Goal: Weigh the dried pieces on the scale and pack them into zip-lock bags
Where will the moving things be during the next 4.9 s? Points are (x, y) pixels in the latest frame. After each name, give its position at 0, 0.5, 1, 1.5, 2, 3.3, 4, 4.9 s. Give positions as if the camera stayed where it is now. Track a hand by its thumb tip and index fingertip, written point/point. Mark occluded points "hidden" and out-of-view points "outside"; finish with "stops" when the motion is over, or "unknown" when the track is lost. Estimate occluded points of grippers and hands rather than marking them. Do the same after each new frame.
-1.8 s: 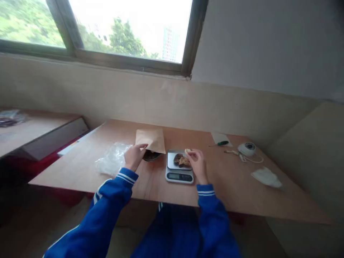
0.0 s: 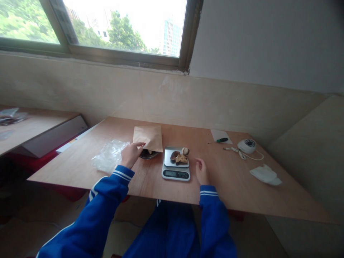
right hand: (197, 161)/(195, 159) (151, 159)/(149, 157) (145, 154)/(143, 153) (150, 153)/(149, 150) (150, 153)/(149, 151) (150, 159)/(153, 156) (154, 160)/(154, 158) (153, 166)/(153, 157)

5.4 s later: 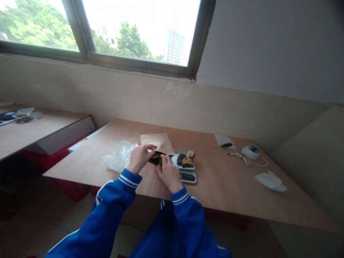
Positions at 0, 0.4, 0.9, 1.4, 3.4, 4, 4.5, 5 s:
left hand: (156, 150)/(155, 148) (157, 152)/(157, 149) (151, 146)/(152, 144) (153, 148)/(154, 145) (145, 145)/(148, 143) (150, 138)/(151, 137) (147, 136)/(147, 136) (148, 136)/(148, 136)
right hand: (159, 165)/(160, 158) (163, 161)/(159, 159) (160, 161)/(153, 157) (158, 158)/(155, 157) (179, 149)/(178, 149) (165, 141)/(159, 138) (179, 146)/(176, 145) (179, 163)/(180, 148)

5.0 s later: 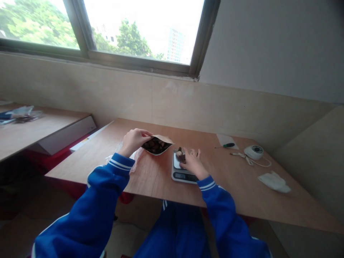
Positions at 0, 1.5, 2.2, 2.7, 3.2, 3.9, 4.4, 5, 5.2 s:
clear zip-lock bag with red seal: hidden hidden hidden hidden (127, 159) (166, 160) (171, 161) (182, 164) (177, 163)
dark brown dried slice: (183, 158) (151, 158) hidden hidden hidden hidden hidden hidden hidden
left hand: (151, 137)/(151, 137) (152, 139)/(153, 139) (151, 144)/(152, 142) (138, 151)/(140, 146) (127, 151)/(127, 149) (164, 159)/(163, 155) (171, 155)/(171, 156) (177, 161)/(177, 160) (167, 157)/(167, 154)
right hand: (182, 163)/(183, 148) (147, 163)/(151, 150) (148, 178)/(145, 165) (165, 195)/(159, 196) (164, 197)/(158, 195) (170, 176)/(167, 178) (189, 156)/(186, 157) (180, 164)/(182, 166) (189, 163)/(190, 168)

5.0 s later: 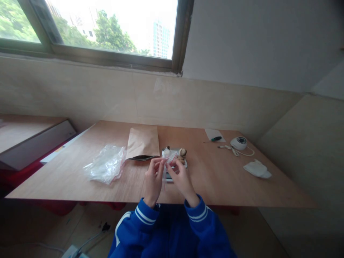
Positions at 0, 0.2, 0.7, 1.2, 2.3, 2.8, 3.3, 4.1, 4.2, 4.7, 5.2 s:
clear zip-lock bag with red seal: (168, 164) (163, 164) (165, 162) (161, 166) (158, 169) (157, 172) (158, 173) (160, 177) (160, 178) (161, 177) (159, 185)
round pale dried piece with dark rim: (183, 152) (183, 152) hidden hidden hidden hidden hidden (163, 183) (165, 184) (159, 183) (160, 192)
pale dried piece with dark tip: (167, 153) (167, 153) (167, 153) (167, 153) (168, 151) (169, 147) (168, 154) (166, 172) (167, 173) (170, 180) (172, 186)
flat tan dried piece: (177, 160) (177, 160) (179, 159) (180, 157) (156, 177) (155, 179) (153, 182) (150, 186) (152, 188) (148, 182) (146, 192)
left hand: (163, 162)/(163, 161) (152, 159)/(152, 156) (156, 152)/(156, 156) (153, 153)/(153, 156) (148, 156)/(148, 160) (149, 158)/(148, 161) unknown
right hand: (166, 164)/(169, 166) (176, 162)/(178, 167) (174, 163)/(173, 152) (175, 160)/(177, 155) (167, 151)/(166, 145) (171, 150)/(170, 146) (173, 155)/(171, 148) (181, 160)/(179, 163) (183, 164)/(181, 165) (180, 173)/(177, 171) (182, 175)/(180, 173)

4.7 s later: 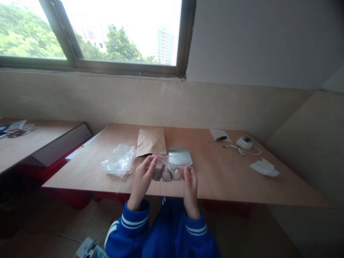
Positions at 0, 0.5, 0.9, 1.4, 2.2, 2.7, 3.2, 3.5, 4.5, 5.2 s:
clear zip-lock bag with red seal: (169, 170) (167, 178) (169, 181) (172, 184) (169, 184) (170, 184) (167, 185) stops
round pale dried piece with dark rim: (167, 176) (168, 184) (170, 187) (173, 192) (173, 190) (171, 188) (169, 191) (168, 191) (171, 195) (168, 191)
pale dried piece with dark tip: (177, 173) (179, 179) (180, 179) (184, 183) (182, 181) (181, 181) (178, 183) (178, 182) (180, 187) (178, 187)
flat tan dried piece: (157, 174) (156, 182) (157, 186) (160, 191) (159, 190) (159, 188) (157, 190) (157, 190) hidden hidden
left hand: (159, 159)/(160, 162) (150, 165)/(150, 167) (148, 167)/(149, 168) (151, 169)/(151, 171) (152, 170)/(154, 174) (155, 171)/(153, 172) (152, 171)/(154, 173) (156, 172)/(155, 173) (160, 174)/(160, 177) (159, 175)/(159, 175)
right hand: (186, 168)/(183, 166) (187, 168)/(185, 167) (193, 168)/(187, 169) (196, 170)/(192, 171) (189, 170)/(189, 168) (189, 171)/(187, 172) (186, 171)/(185, 174) (183, 172)/(182, 170) (182, 173)/(180, 169) (179, 175)/(179, 174)

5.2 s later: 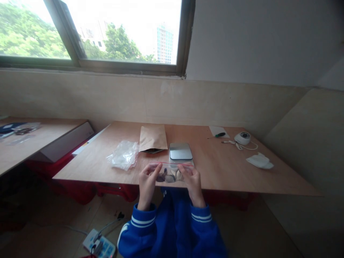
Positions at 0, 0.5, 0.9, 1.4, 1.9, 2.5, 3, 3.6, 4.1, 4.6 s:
clear zip-lock bag with red seal: (170, 174) (173, 174) (173, 174) (172, 175) (172, 175) (207, 171) (207, 168) (208, 153) stops
round pale dried piece with dark rim: (170, 178) (172, 180) (172, 179) (171, 180) (171, 180) (205, 177) (207, 165) (209, 153) stops
pale dried piece with dark tip: (179, 175) hidden hidden hidden hidden (211, 175) (213, 165) (216, 154) stops
flat tan dried piece: hidden hidden hidden hidden hidden (197, 173) (199, 164) (202, 153) stops
left hand: (162, 165)/(161, 166) (168, 168)/(165, 165) (169, 167)/(166, 170) (170, 172)/(168, 170) (168, 170)/(168, 172) (166, 169)/(170, 168) (149, 160)/(150, 153) (150, 144)/(154, 142) (153, 140)/(156, 138) (154, 141)/(157, 139)
right hand: (180, 166)/(180, 166) (179, 167)/(176, 166) (176, 167)/(175, 167) (173, 169)/(172, 167) (171, 168)/(170, 169) (211, 162)/(211, 164) (203, 167)/(210, 161) (171, 154)/(165, 150) (154, 150)/(154, 143) (158, 152)/(154, 150)

